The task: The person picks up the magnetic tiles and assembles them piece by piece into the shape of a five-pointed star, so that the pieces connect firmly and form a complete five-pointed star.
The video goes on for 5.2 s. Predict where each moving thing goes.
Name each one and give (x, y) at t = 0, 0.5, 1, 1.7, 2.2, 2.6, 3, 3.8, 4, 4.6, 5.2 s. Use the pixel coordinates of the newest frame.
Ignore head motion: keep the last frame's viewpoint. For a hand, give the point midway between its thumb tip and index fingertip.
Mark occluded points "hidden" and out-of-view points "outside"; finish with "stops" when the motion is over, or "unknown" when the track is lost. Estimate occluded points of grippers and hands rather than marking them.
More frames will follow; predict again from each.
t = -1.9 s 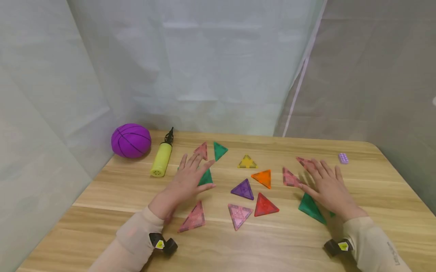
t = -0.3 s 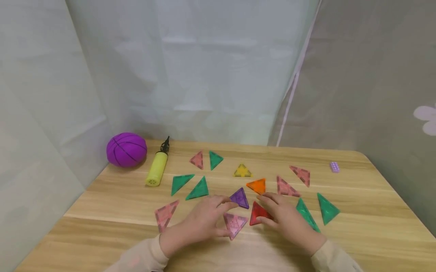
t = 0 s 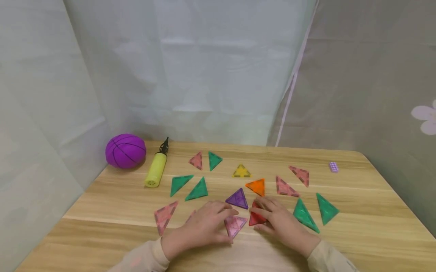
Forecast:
red triangle tile: (258, 216) (258, 220) (252, 227) (247, 229) stops
orange triangle tile: (258, 187) (258, 187) (258, 187) (258, 187) (258, 187) (256, 188) (260, 189) (267, 210) (263, 215) (258, 223) (260, 223)
right hand: (245, 217) (247, 222) (241, 230) (236, 231) (249, 201) (248, 190) (251, 192) (258, 209) (256, 215) (248, 224) (248, 207)

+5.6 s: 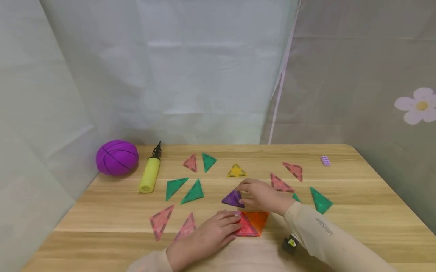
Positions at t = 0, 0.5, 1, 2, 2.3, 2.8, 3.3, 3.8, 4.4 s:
purple triangle tile: (233, 199) (233, 199) (238, 197) (255, 205) stops
left hand: (232, 233) (233, 233) (233, 233) (233, 233) (233, 232) (229, 223) (223, 180) (231, 177) (230, 178)
right hand: (231, 197) (225, 200) (231, 198) (247, 205) (247, 209) stops

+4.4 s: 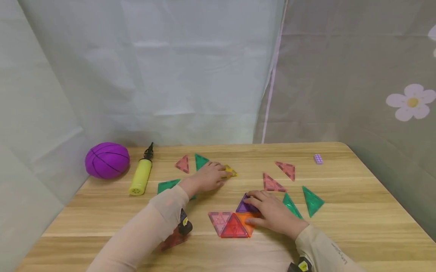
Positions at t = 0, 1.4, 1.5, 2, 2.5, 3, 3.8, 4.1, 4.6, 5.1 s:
light pink equilateral triangle tile: (221, 221) (221, 221) (221, 221) (221, 221) (222, 222) (222, 220) (221, 212) (220, 208) (220, 206) (218, 205)
red triangle tile: (234, 228) (234, 228) (234, 228) (234, 228) (235, 228) (234, 226) (233, 218) (232, 214) (232, 212) (229, 210)
orange triangle tile: (247, 221) (247, 221) (247, 221) (247, 221) (247, 220) (246, 219) (243, 213) (241, 209) (240, 208) (230, 209)
purple triangle tile: (246, 206) (246, 206) (246, 206) (246, 206) (245, 206) (244, 204) (242, 198) (240, 194) stops
yellow triangle tile: (228, 172) (226, 192) (226, 195) (224, 205) (224, 205) (223, 204) (222, 197) (221, 193) stops
left hand: (222, 179) (219, 201) (219, 204) (217, 217) (220, 224) (218, 224) (216, 214) (216, 211) (217, 209) (236, 190)
right hand: (236, 211) (236, 211) (237, 211) (237, 212) (238, 217) (238, 218) (236, 211) (235, 206) (235, 205) (249, 189)

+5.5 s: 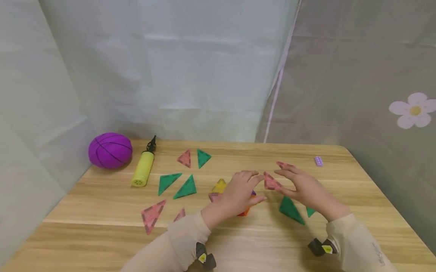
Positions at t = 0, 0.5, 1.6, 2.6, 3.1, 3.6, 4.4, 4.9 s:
green right triangle tile: (290, 210) (290, 210) (289, 209) (282, 212) (280, 214) stops
green right triangle tile: (311, 211) (311, 211) (310, 201) (299, 207) (289, 209) stops
left hand: (258, 188) (275, 197) (282, 210) (274, 212) (271, 214) (272, 206) (267, 180) (267, 183)
right hand: (269, 181) (292, 189) (300, 205) (290, 211) (280, 215) (281, 205) (282, 171) (280, 173)

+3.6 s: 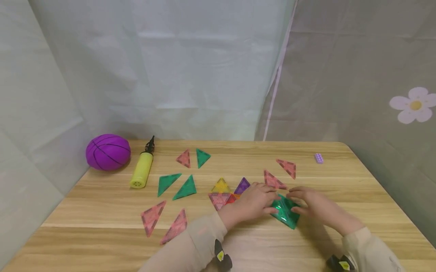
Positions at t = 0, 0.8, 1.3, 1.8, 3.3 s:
pink right triangle tile: (289, 168) (288, 167) (287, 166) (285, 169) (277, 181)
left hand: (273, 205) (267, 179) (268, 182) (266, 182) (259, 181)
right hand: (282, 203) (283, 170) (281, 171) (279, 174) (270, 178)

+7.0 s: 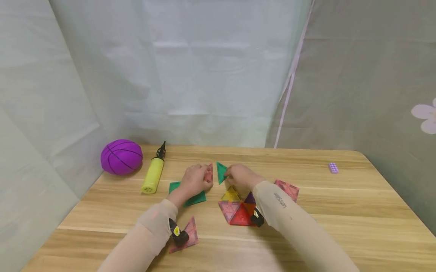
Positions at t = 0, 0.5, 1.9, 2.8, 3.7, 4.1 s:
green right triangle tile: (174, 188) (174, 188) (174, 188) (178, 187) (186, 195) (194, 197)
left hand: (204, 177) (208, 179) (179, 183) (169, 193) (179, 202) (186, 205)
right hand: (217, 178) (219, 182) (192, 191) (187, 199) (193, 201) (195, 200)

